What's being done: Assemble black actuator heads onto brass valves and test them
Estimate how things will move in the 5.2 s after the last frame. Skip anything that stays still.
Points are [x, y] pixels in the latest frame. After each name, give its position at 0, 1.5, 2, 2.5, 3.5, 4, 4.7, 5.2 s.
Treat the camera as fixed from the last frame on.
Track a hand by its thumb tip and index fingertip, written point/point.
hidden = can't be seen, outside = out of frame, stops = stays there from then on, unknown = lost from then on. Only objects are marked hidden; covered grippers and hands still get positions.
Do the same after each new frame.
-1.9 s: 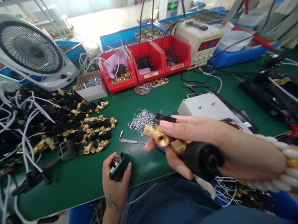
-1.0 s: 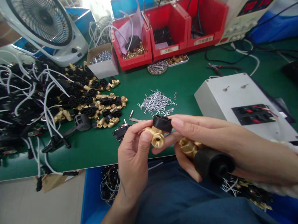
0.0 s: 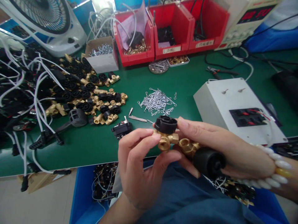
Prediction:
black actuator head with white cable: [122, 129] [122, 129] [122, 129] [122, 129] [120, 119] [130, 131] [139, 139] [127, 140]
brass valve with black collar: [201, 157] [192, 140] [219, 61] [208, 56] [204, 64] stops
brass valve with black collar: [166, 132] [148, 146] [146, 142] [146, 140] [162, 152] [160, 143] [153, 138] [153, 138]
left hand: [176, 150]/[159, 135] [162, 149]/[142, 133] [152, 142]/[143, 136] [152, 140]/[144, 134] [110, 117]/[109, 118] [118, 127]/[126, 126] [121, 133]/[137, 130] [107, 137]/[124, 133]
right hand: [173, 119]/[170, 147] [168, 110]/[161, 122] [211, 52]/[208, 55] [208, 41]/[210, 38] [165, 169]/[159, 152] [157, 154]/[158, 137] [234, 80]/[236, 74] [234, 80]/[229, 81]

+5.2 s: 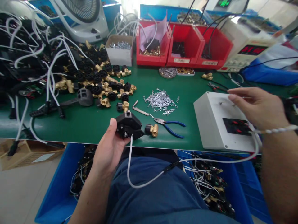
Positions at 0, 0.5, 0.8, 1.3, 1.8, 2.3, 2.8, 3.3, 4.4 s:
black actuator head with white cable: [129, 125] [121, 120] [121, 119] [122, 119] [122, 119] [122, 120] [124, 120] stops
brass valve with black collar: [151, 130] [154, 127] [168, 136] [170, 141] [172, 145] [173, 151] [197, 105] [197, 80] [196, 80]
brass valve with black collar: [129, 88] [129, 88] [129, 88] [129, 88] [129, 88] [129, 88] [129, 88] [129, 88] [147, 85]
left hand: [114, 114]/[128, 116] [107, 114]/[119, 112] [108, 113]/[120, 112] [107, 112]/[120, 111] [108, 112]/[122, 111] [107, 112]/[122, 111] [115, 114]/[122, 113] [114, 115]/[124, 112] [112, 113]/[124, 111]
right hand: [232, 92]/[228, 93] [150, 132]/[149, 124] [177, 144]/[161, 131] [181, 152]/[164, 131] [173, 158]/[166, 128] [176, 161]/[167, 131] [190, 112]/[189, 102] [198, 63]/[195, 66] [134, 72]/[143, 89]

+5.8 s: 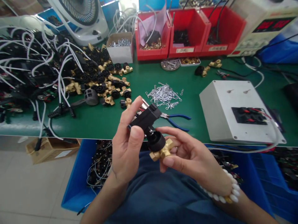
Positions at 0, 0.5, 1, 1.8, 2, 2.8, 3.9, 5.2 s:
black actuator head with white cable: hidden hidden [146, 123] [158, 119] [165, 123] [145, 120] [143, 119] [149, 124]
brass valve with black collar: [160, 147] [159, 145] [162, 145] [165, 141] [173, 148] [151, 131] [150, 131] [157, 139]
small silver cotter pin: hidden hidden hidden hidden hidden hidden [160, 101] [150, 127]
right hand: [159, 160]/[156, 131] [157, 154]/[157, 132] [169, 140]/[154, 135] unknown

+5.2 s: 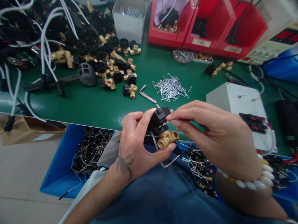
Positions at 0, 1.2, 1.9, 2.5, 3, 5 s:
brass valve with black collar: [166, 136] [161, 127] [161, 127] [161, 128] [161, 127] [162, 129]
blue-handled pliers: hidden [203, 111] [198, 112] [178, 116] [179, 113] [281, 89]
small silver cotter pin: [164, 123] [159, 119] stops
left hand: [169, 141]/[156, 110] [165, 132]/[155, 106] stops
right hand: [171, 120]/[163, 122] [202, 115]/[186, 118] [192, 111]/[176, 111] [181, 118]/[186, 127] [172, 123]/[185, 114] [215, 99]/[214, 82]

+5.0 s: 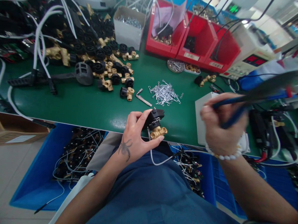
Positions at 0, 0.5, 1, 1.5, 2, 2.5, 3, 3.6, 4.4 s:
blue-handled pliers: [251, 100] [180, 122] [282, 94] [177, 122] [247, 91] [176, 124] [211, 106] [177, 124] [177, 124]
left hand: [160, 135]/[153, 110] [160, 135]/[153, 110] [160, 135]/[153, 110] [161, 135]/[154, 110] [161, 135]/[154, 110] [161, 136]/[155, 110] [162, 136]/[155, 110] [161, 134]/[154, 110] [162, 136]/[154, 126]
right hand: [204, 105]/[204, 91] [182, 122]/[180, 117] [221, 97]/[221, 81] [183, 118]/[179, 113] [205, 104]/[202, 96] [186, 119]/[180, 116] [194, 109]/[191, 104] [178, 125]/[173, 121] [162, 139]/[156, 123]

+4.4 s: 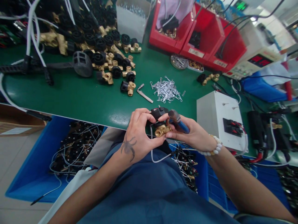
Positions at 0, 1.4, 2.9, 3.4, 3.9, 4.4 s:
blue-handled pliers: [178, 122] [277, 110] [179, 124] [256, 107] [181, 124] [214, 117]
right hand: [162, 136]/[156, 120] [210, 108]/[204, 101] [187, 121]/[182, 121] [201, 113]/[198, 109] [190, 123]/[184, 120] [193, 121]/[188, 117]

